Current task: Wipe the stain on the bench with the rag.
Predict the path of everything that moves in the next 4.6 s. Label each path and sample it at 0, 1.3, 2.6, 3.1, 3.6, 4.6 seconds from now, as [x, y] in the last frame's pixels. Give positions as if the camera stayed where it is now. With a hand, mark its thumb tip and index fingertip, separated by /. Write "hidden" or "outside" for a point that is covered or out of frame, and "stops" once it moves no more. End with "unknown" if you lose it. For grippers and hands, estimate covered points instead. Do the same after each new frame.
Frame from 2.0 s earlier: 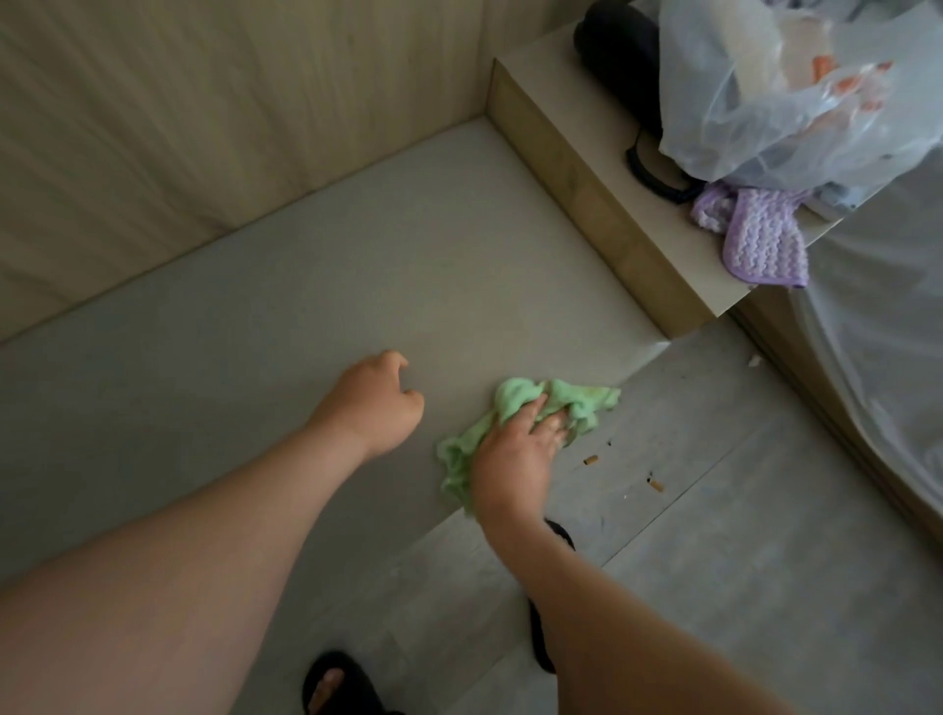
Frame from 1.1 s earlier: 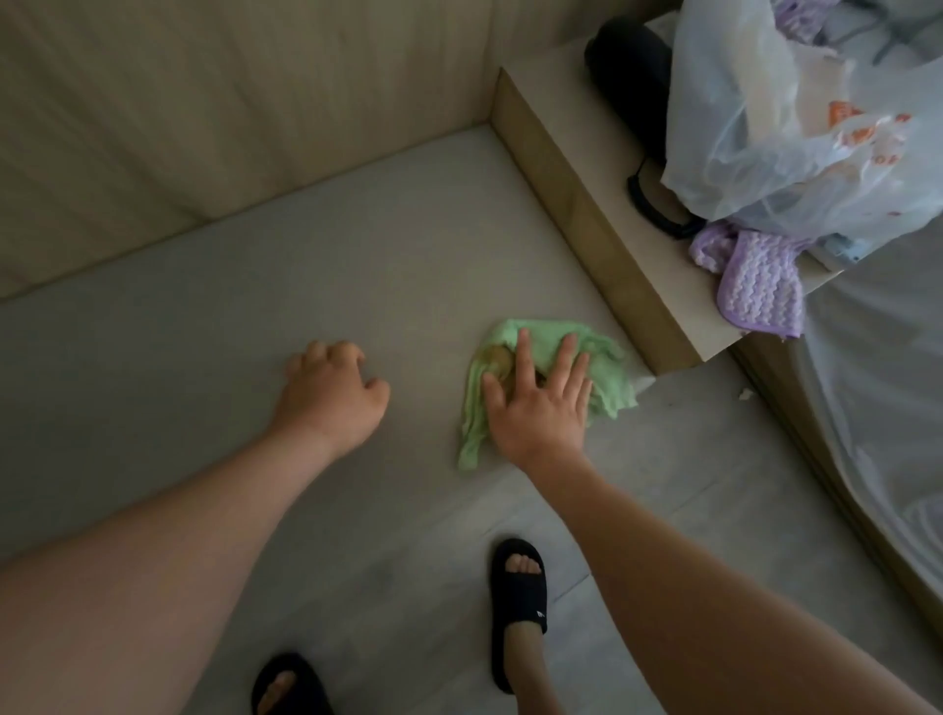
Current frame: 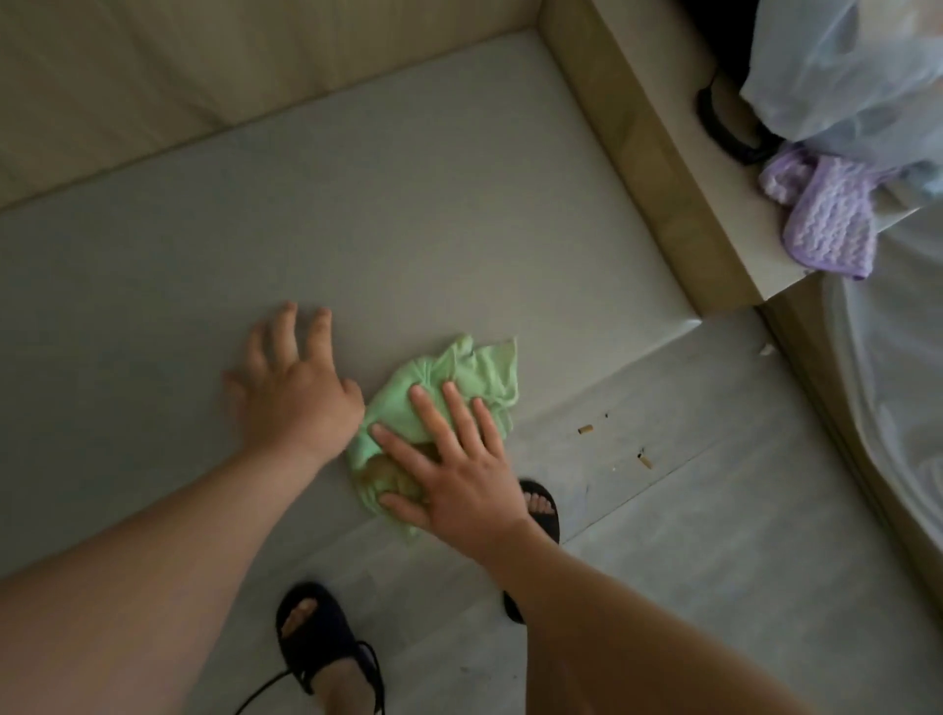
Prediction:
light green rag: [430, 420] [416, 169] [148, 280] [112, 391] outside [168, 536]
left hand: [342, 381]/[317, 312] [174, 358]/[125, 321] outside outside [45, 433]/outside [131, 551]/[112, 520]
right hand: [386, 490]/[381, 425] [344, 184]/[391, 124] [63, 333]/[101, 229] [81, 458]/[69, 353] [45, 392]/[37, 354] [179, 496]/[175, 485]

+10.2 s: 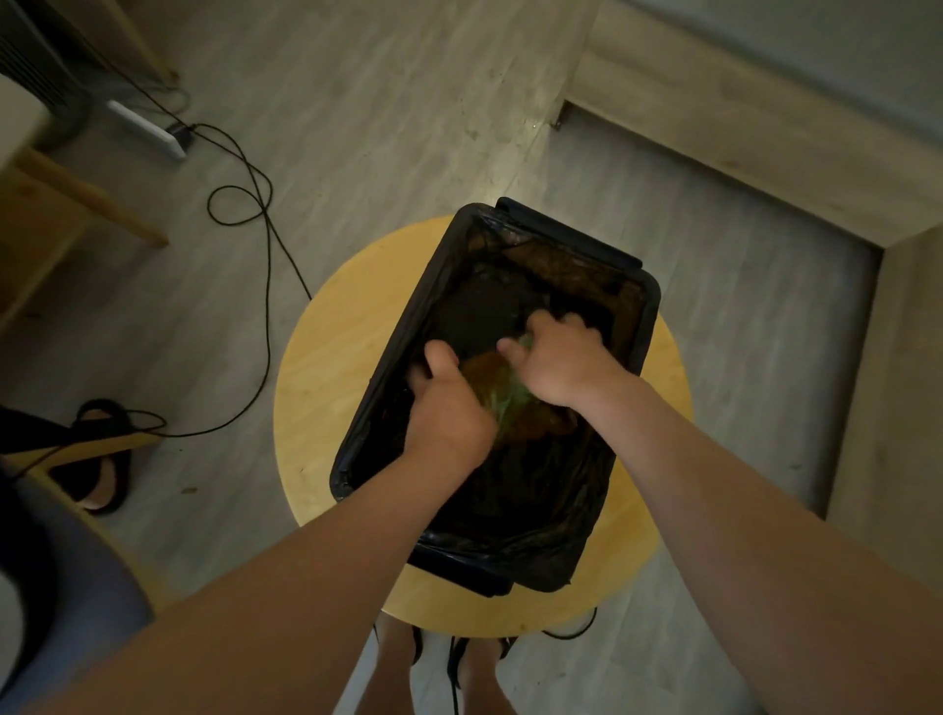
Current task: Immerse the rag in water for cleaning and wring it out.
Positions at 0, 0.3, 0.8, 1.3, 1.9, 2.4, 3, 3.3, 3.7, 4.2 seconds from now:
light green rag: [505, 395] [520, 374] [498, 345] [486, 352] [493, 370] [482, 359] [487, 379] [486, 358] [487, 362] [497, 355]
left hand: [483, 407]/[456, 364] [490, 421]/[456, 364] [484, 367]/[468, 348] [486, 358]/[508, 368] [469, 404]/[446, 358] [482, 353]/[519, 372] [468, 368]/[489, 361] [466, 344]/[489, 361] [463, 370]/[480, 378] [463, 360]/[466, 362]
right hand: [513, 340]/[530, 329] [513, 290]/[518, 315] [520, 354]/[523, 312] [481, 337]/[476, 373] [558, 299]/[563, 299] [474, 355]/[464, 376] [517, 306]/[526, 332] [493, 365]/[494, 381] [469, 364]/[487, 421] [518, 338]/[542, 327]

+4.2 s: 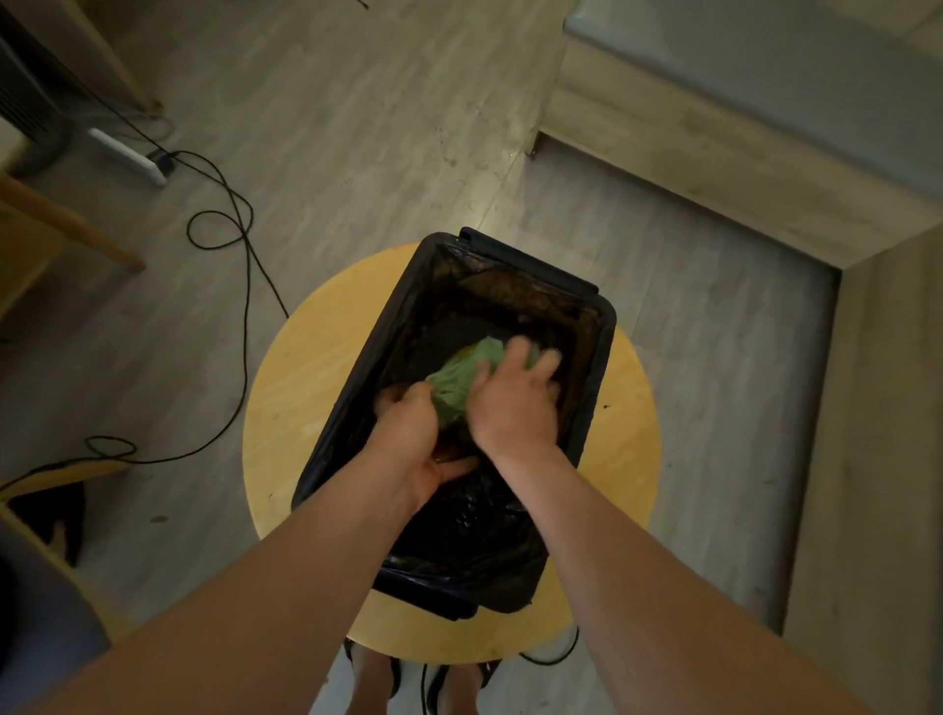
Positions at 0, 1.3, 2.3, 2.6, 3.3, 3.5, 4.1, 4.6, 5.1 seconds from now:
light green rag: [466, 377] [446, 396] [439, 404] [459, 410] [463, 382] [455, 403] [487, 380] [485, 392] [506, 415]
left hand: [431, 382]/[436, 384] [448, 398]/[443, 408] [427, 399]/[443, 411] [465, 403]/[482, 398] [441, 397]/[480, 401] [450, 394]/[473, 387] [476, 408]/[477, 388] [489, 409]/[466, 342] [480, 454]/[483, 413]
right hand: [485, 360]/[510, 350] [421, 384]/[443, 443] [417, 383]/[432, 442] [477, 344]/[482, 377] [442, 376]/[438, 417] [479, 342]/[487, 365] [497, 309]/[482, 357] [509, 366]/[482, 376] [514, 383]/[489, 392]

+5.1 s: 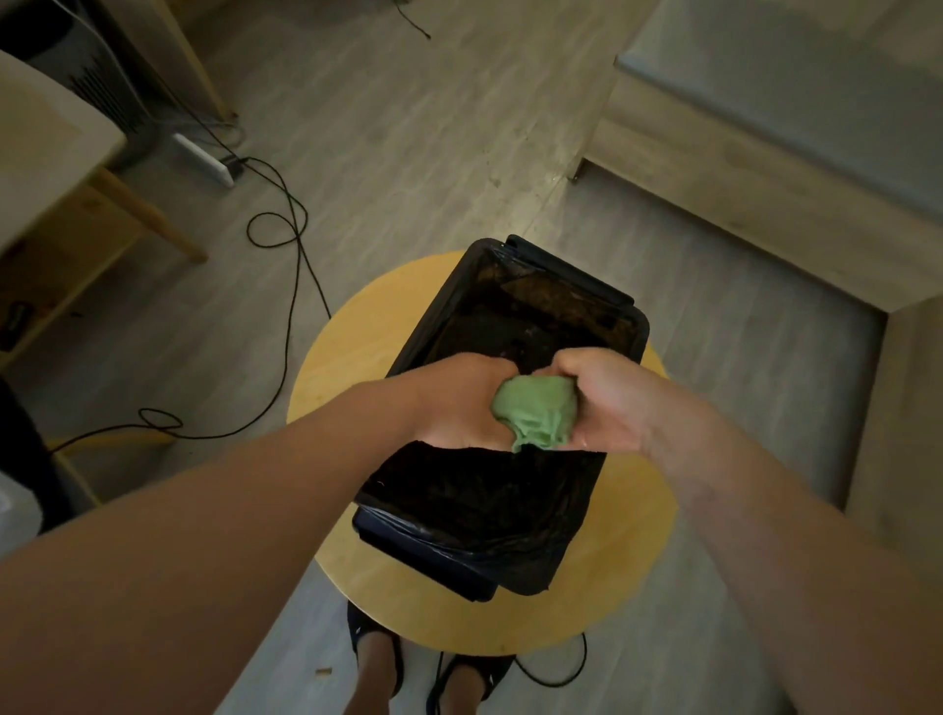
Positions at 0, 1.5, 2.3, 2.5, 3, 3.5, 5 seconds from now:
light green rag: [535, 410] [524, 374] [517, 383] [493, 424] [546, 374] [527, 385] [543, 378]
left hand: [508, 443]/[513, 406] [518, 412]/[528, 348] [485, 398]/[481, 402] [493, 451]/[494, 416] [511, 378]/[550, 307] [495, 396]/[493, 402] [554, 435]/[534, 403]
right hand: [545, 381]/[520, 389] [534, 404]/[544, 407] [532, 383]/[539, 399] [521, 386]/[541, 387] [523, 419]/[570, 393] [539, 388]/[553, 396] [564, 355]/[577, 351]

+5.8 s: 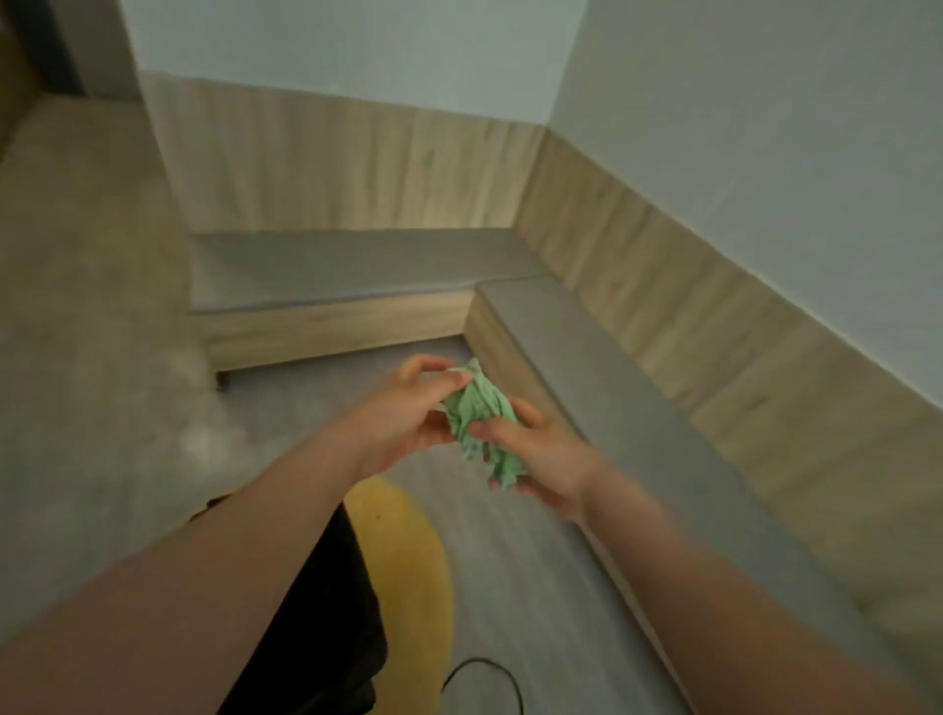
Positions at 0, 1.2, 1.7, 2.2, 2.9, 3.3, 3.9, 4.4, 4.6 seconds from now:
light green rag: [483, 419] outside [862, 393] [884, 361] outside [907, 343] [830, 366] [799, 400] [794, 405]
left hand: [468, 380]/[463, 375] outside [909, 117]/[846, 206] outside [776, 284]/[753, 434] [809, 241]/[825, 251] [764, 177]/[744, 201] [728, 220]/[758, 225] [757, 257]/[742, 237]
right hand: [466, 431]/[468, 417] outside outside outside/[938, 366] outside outside outside outside outside

